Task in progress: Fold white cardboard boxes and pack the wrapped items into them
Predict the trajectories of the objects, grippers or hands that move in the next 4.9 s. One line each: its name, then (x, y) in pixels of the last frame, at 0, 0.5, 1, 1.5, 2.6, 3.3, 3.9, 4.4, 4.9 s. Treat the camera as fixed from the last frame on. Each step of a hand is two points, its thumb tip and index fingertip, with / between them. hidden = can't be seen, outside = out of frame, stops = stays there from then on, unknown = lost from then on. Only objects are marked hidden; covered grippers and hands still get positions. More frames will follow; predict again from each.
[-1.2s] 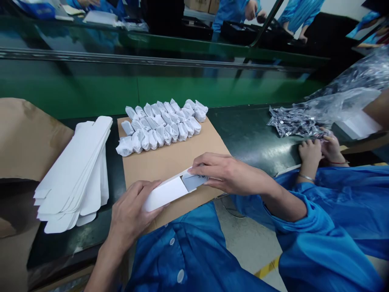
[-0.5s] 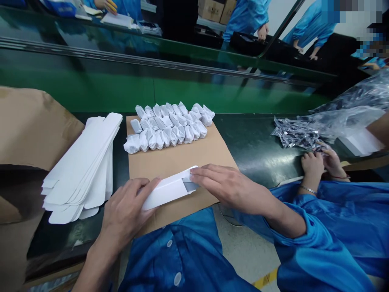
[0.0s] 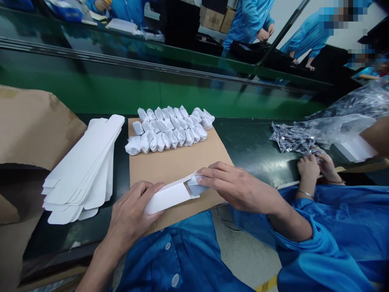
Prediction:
white cardboard box: (172, 195) (172, 193) (169, 193) (173, 203) (314, 157) stops
white cardboard box: hidden hidden hidden hidden (94, 152) (165, 190) (173, 181) (168, 216) (163, 223)
item in white wrapping: (196, 187) (192, 188) (184, 191) (193, 206) hidden hidden hidden hidden hidden
left hand: (159, 199)/(163, 185) (155, 196)/(161, 182) (151, 197)/(156, 183) (157, 202)/(167, 189) (89, 159)/(66, 140) (136, 185)/(138, 176) (133, 200)/(129, 175) (170, 199)/(155, 173) (164, 209)/(165, 184)
right hand: (218, 185)/(195, 182) (212, 198)/(196, 190) (194, 203)/(185, 182) (201, 220)/(189, 186) (202, 163)/(205, 145) (169, 209)/(167, 171) (181, 198)/(178, 174) (177, 204)/(175, 167) (175, 205)/(163, 194)

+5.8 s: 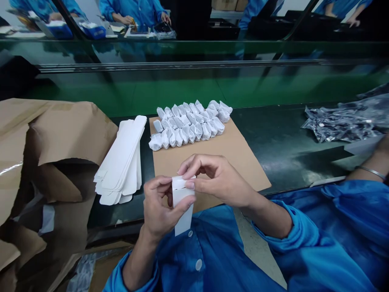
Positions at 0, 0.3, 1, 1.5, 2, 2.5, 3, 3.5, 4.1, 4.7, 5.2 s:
white cardboard box: (183, 206) (186, 212) (179, 181) (198, 182) (195, 178) (190, 174) (189, 184) (194, 189) (191, 188) (201, 202) (198, 203)
item in white wrapping: hidden hidden (230, 108) (227, 107) (231, 141) (233, 143) (218, 174) (224, 178) (213, 181) (227, 197) (220, 200)
left hand: (191, 196)/(167, 177) (191, 201)/(180, 185) (161, 168)/(151, 162) (194, 186)/(194, 174) (189, 184)/(186, 173) (187, 180)/(178, 170) (188, 192)/(181, 178) (187, 193)/(183, 181) (184, 195)/(181, 184) (185, 204)/(184, 200) (186, 205)/(183, 199)
right hand: (184, 184)/(186, 181) (192, 199)/(185, 193) (192, 203)/(190, 165) (223, 105)/(223, 102) (236, 141)/(235, 132) (227, 148)/(227, 137) (228, 182)/(216, 179) (241, 182)/(226, 184) (226, 190)/(213, 183) (243, 212)/(234, 210) (241, 216)/(226, 207)

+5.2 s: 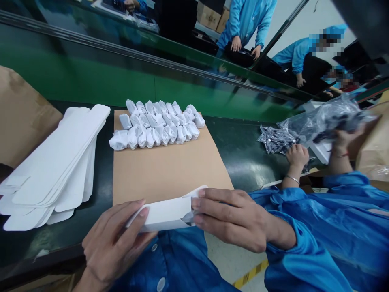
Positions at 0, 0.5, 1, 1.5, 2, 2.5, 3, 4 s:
white cardboard box: (165, 214) (156, 201) (234, 155) stops
white cardboard box: hidden hidden (70, 148) (75, 149) (101, 159) (142, 195) (160, 196) (135, 222)
left hand: (151, 217)/(148, 211) (156, 203)/(153, 195) (72, 154)/(40, 133) (62, 149)/(53, 143) (25, 160)/(17, 141) (100, 197)/(105, 181) (117, 200)/(125, 191) (155, 206)/(140, 178)
right hand: (210, 228)/(196, 219) (189, 229)/(174, 208) (242, 137)/(241, 130) (104, 165)/(111, 155) (121, 159)/(129, 163) (144, 214)/(136, 176) (160, 199)/(152, 182) (157, 182)/(144, 171)

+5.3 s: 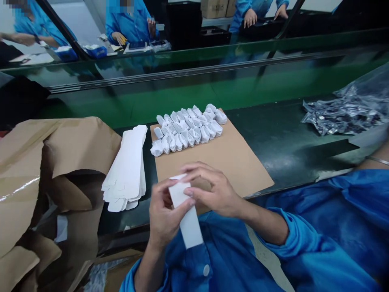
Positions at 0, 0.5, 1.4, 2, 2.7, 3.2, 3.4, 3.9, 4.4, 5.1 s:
white cardboard box: (186, 213) (189, 193) (186, 182) (186, 190) (191, 187) (189, 185) (189, 186) (238, 158) (268, 146) (268, 146)
white cardboard box: hidden hidden hidden hidden hidden hidden hidden (117, 166) (122, 153) (177, 192)
item in white wrapping: (221, 117) (221, 117) (209, 163) (208, 175) (204, 175) (201, 177) hidden hidden hidden hidden
left hand: (187, 192)/(167, 180) (191, 197)/(189, 176) (190, 190)/(183, 172) (187, 198)/(185, 178) (185, 192)/(184, 176) (183, 188)/(182, 175) (186, 188)/(187, 175) (196, 178)/(175, 152) (143, 168)/(113, 153) (155, 191)/(166, 183)
right hand: (183, 195)/(182, 180) (210, 189)/(196, 178) (217, 174)/(201, 171) (218, 175)/(206, 173) (213, 182)/(198, 170) (215, 186)/(195, 158) (215, 198)/(193, 161) (240, 147)/(240, 140) (177, 171)/(177, 150) (190, 206)/(177, 174)

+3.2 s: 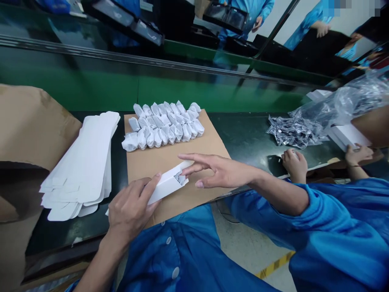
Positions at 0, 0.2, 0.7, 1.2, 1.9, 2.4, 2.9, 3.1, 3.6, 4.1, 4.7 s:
white cardboard box: (165, 185) (166, 187) (217, 159) (246, 150) (246, 150) (246, 150) hidden hidden hidden hidden hidden
white cardboard box: hidden hidden (67, 159) (77, 143) (151, 193) (166, 192) (169, 165) (155, 185) (156, 202) stops
left hand: (158, 188)/(159, 174) (162, 188)/(164, 174) (175, 177)/(153, 147) (109, 164)/(61, 141) (123, 193)/(138, 183) (130, 197)/(140, 184) (146, 204)/(104, 160) (173, 182)/(141, 157) (169, 190)/(160, 177) (172, 189)/(144, 163) (167, 189)/(156, 160)
right hand: (193, 188)/(175, 156) (193, 200)/(173, 159) (220, 148)/(220, 142) (153, 170)/(155, 145) (164, 208)/(153, 173) (174, 197)/(165, 176) (172, 192)/(174, 165) (159, 213)/(165, 165) (178, 158)/(168, 158) (158, 183)/(161, 172) (164, 189)/(157, 181)

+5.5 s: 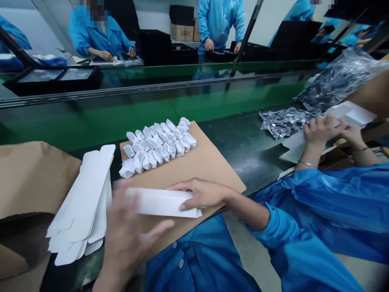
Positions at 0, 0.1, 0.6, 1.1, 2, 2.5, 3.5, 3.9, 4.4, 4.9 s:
white cardboard box: (163, 203) (174, 201) (165, 192) (160, 188) (163, 190) (165, 190) (203, 162) (231, 143) (231, 143) hidden
white cardboard box: hidden hidden hidden hidden hidden hidden (71, 198) (84, 185) (147, 207) (167, 208)
item in white wrapping: (190, 140) (190, 140) (203, 141) (198, 152) (179, 168) (173, 169) hidden hidden hidden hidden
left hand: (165, 207)/(145, 183) (173, 213)/(170, 190) (160, 201)/(156, 188) (154, 199)/(147, 192) (154, 203)/(148, 192) (155, 202)/(149, 190) (180, 189)/(160, 166) (91, 188)/(71, 175) (115, 207)/(111, 190) (140, 217)/(143, 206)
right hand: (176, 215)/(163, 194) (183, 190)/(173, 181) (208, 145)/(201, 141) (196, 157)/(196, 150) (178, 171)/(183, 166) (171, 169)/(176, 160) (203, 159)/(204, 149) (223, 140)/(227, 129) (156, 210)/(148, 197) (161, 220)/(146, 200)

